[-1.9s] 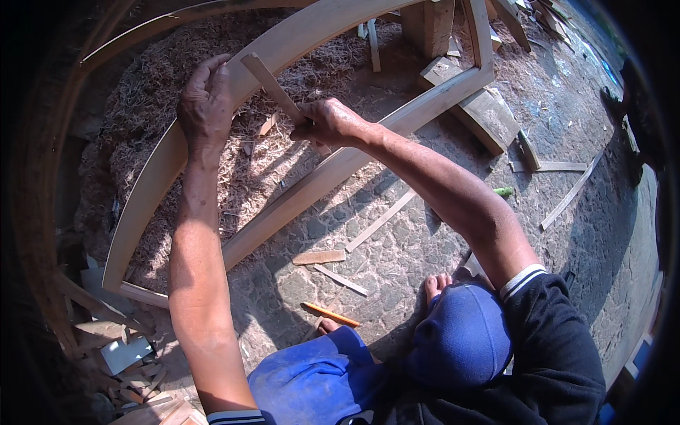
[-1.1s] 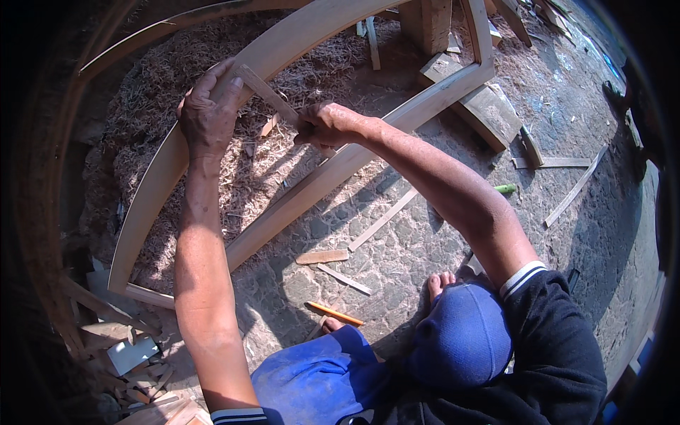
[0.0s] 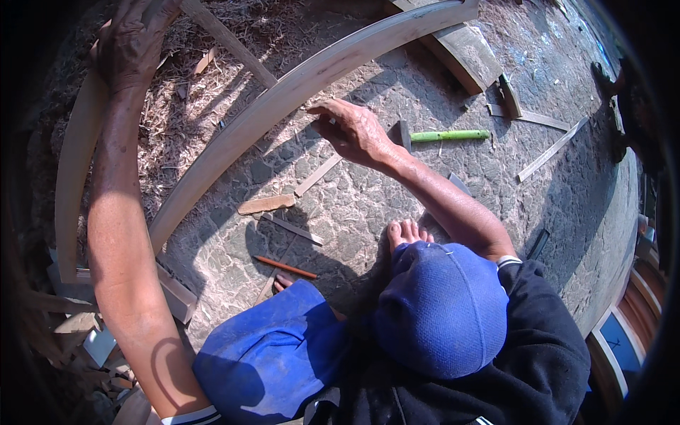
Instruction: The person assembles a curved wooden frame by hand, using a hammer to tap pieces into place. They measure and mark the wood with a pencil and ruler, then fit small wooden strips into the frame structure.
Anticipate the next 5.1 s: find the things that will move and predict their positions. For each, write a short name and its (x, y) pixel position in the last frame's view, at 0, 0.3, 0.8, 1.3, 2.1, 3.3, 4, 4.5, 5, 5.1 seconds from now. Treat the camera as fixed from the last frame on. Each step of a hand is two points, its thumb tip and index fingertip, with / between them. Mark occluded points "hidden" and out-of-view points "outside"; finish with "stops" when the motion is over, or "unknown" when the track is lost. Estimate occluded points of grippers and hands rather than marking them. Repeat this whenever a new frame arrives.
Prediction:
thin wooden measuring strip: (226, 39) (226, 40) (222, 33) (222, 36) (203, 22) hidden (203, 21) (207, 24) (182, 48) (185, 65)
orange carpenter's pencil: (286, 267) (278, 265) (274, 258) (246, 176) (238, 41) (239, 35) (238, 31) (258, 40) (241, 51) (246, 72)
left hand: outside outside (180, 11)/outside stops
right hand: (315, 132)/(310, 116) (304, 271)/(294, 267) (284, 270)/(278, 266) (251, 177)/(235, 162) (206, 21)/(204, 18) (207, 20)/(204, 21) (206, 21)/(203, 20) (232, 12)/(226, 7) (192, 50)/(200, 41) (193, 68)/(201, 59)

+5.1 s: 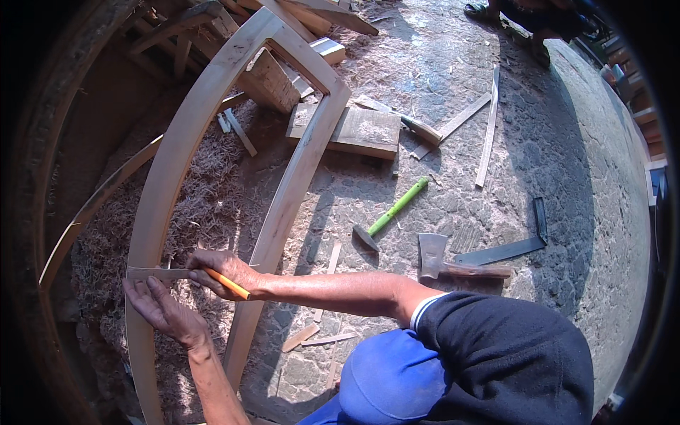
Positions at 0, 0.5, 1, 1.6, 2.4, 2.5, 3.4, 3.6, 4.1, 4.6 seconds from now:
thin wooden measuring strip: (187, 274) (275, 268) (356, 193) (365, 178) (369, 190) (369, 190) (369, 175) stops
orange carpenter's pencil: (222, 279) (369, 305) (383, 309) stops
wooden-handled chisel: (404, 120) (404, 120) (404, 116) (419, 90) (377, 100) (377, 101) (369, 98) (367, 99) (371, 90) (394, 110)
left hand: (152, 280)/(134, 274) (265, 230)/(264, 222) (352, 165)/(352, 162) (362, 152)/(362, 149) (368, 152)/(369, 153) (367, 152)/(369, 153) (374, 124)/(343, 104) (394, 94)/(367, 69) (392, 94)/(380, 85) (398, 103)/(382, 82)
right hand: (193, 279)/(194, 270) (360, 286)/(332, 278) (425, 143)/(424, 122) (431, 66)/(435, 69) (361, 72)/(376, 69) (361, 73)/(374, 71) (344, 72)/(354, 71) (343, 73)/(352, 66) (293, 60)/(285, 36) (347, 107)/(359, 85)

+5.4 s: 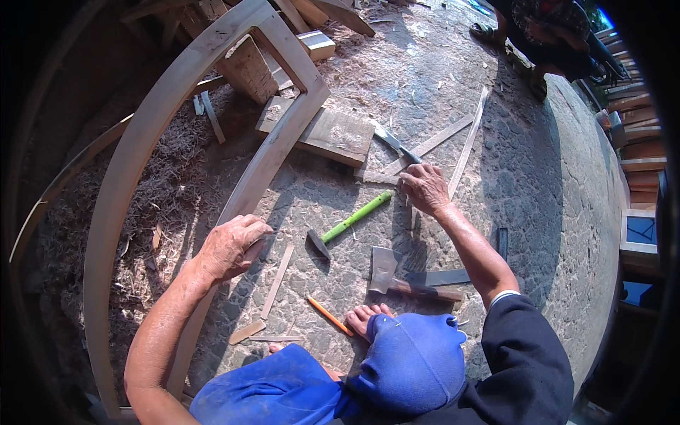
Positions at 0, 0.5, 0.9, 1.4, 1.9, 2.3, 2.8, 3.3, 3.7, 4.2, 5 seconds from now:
thin wooden measuring strip: (391, 180) (283, 163) (183, 197) (194, 192) (189, 190) (185, 195) (185, 195) (185, 197) (177, 211) (174, 223) (176, 222)
left hand: (262, 244)/(267, 233) (217, 214)/(221, 203) (176, 189)/(181, 191) (186, 187)/(190, 188) (181, 183)/(182, 190) (175, 189)/(176, 197) (176, 190)/(177, 196) (175, 191)/(176, 198) (164, 205)/(168, 215) (157, 223)/(164, 226) (147, 230)/(163, 226)
right hand: (409, 186)/(408, 178) (301, 177)/(308, 177) (186, 211)/(195, 212) (196, 209)/(203, 211) (191, 212)/(202, 213) (190, 214)/(201, 216) (193, 215)/(202, 217) (193, 216)/(201, 217) (189, 224)/(193, 223) (186, 232)/(190, 230) (194, 231)/(194, 231)

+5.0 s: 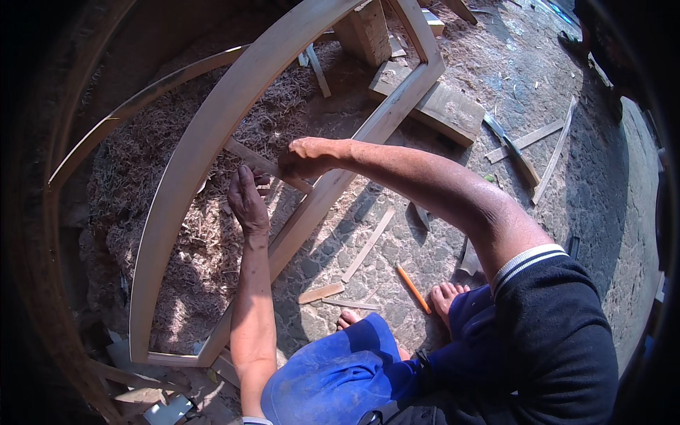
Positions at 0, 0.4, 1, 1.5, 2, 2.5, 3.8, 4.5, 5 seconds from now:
thin wooden measuring strip: (269, 167) (274, 168) (322, 122) (271, 38) hidden hidden (66, 53) (80, 45) (82, 57)
left hand: (240, 167)/(256, 167) (245, 170)/(261, 168) (250, 184)/(261, 183) unknown
right hand: (292, 177)/(290, 178) (292, 179)/(297, 177) (315, 141)/(316, 144) (264, 95)/(202, 40) unknown

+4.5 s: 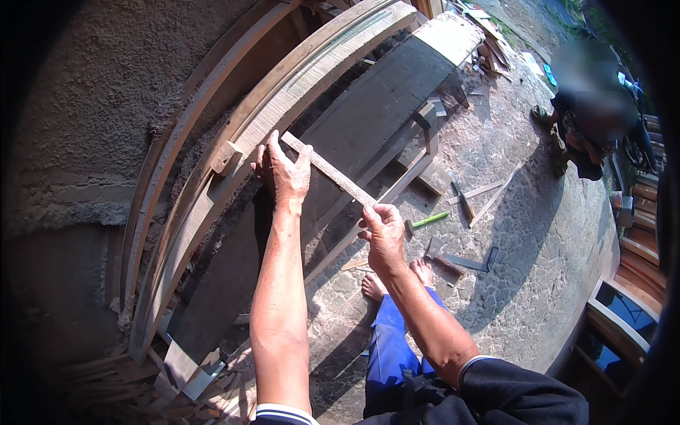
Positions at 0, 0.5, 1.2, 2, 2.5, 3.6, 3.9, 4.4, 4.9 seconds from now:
thin wooden measuring strip: (331, 172) (327, 175) (318, 177) (323, 176) (352, 160) (345, 166) (339, 171) (329, 173) (328, 173)
left hand: (309, 149)/(276, 131) (303, 149)/(278, 134) (292, 151)/(269, 136) (303, 151)/(274, 136) (329, 134)/(295, 125) (327, 147)/(299, 135) (319, 151)/(293, 136) (309, 151)/(283, 136) (306, 149)/(280, 134)
right hand: (367, 207)/(371, 208) (358, 208)/(362, 210) (351, 209)/(354, 213) (364, 208)/(362, 208) (386, 189)/(389, 192) (386, 201)/(388, 204) (378, 203)/(377, 207) (367, 202)/(366, 207) (367, 207)/(367, 207)

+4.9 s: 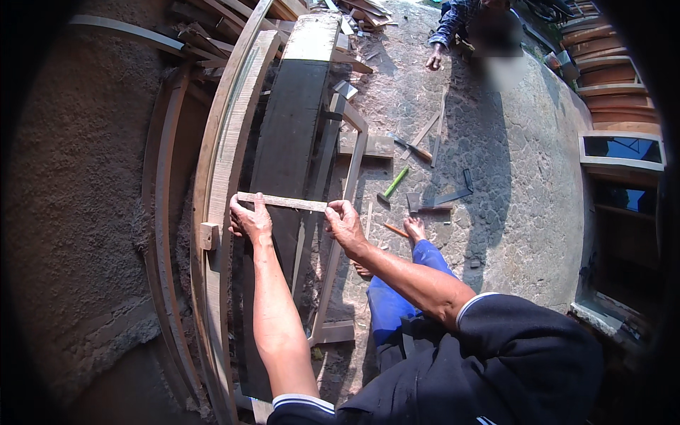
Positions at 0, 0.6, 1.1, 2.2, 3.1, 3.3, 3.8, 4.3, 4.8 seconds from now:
right hand: (327, 209)/(328, 208) (324, 208)/(328, 208) (326, 208)/(331, 204) (316, 207)/(324, 202) (316, 205)/(322, 204) (314, 206)/(324, 202) (391, 257)/(399, 247) (334, 214)/(338, 208) (316, 208)/(322, 206)

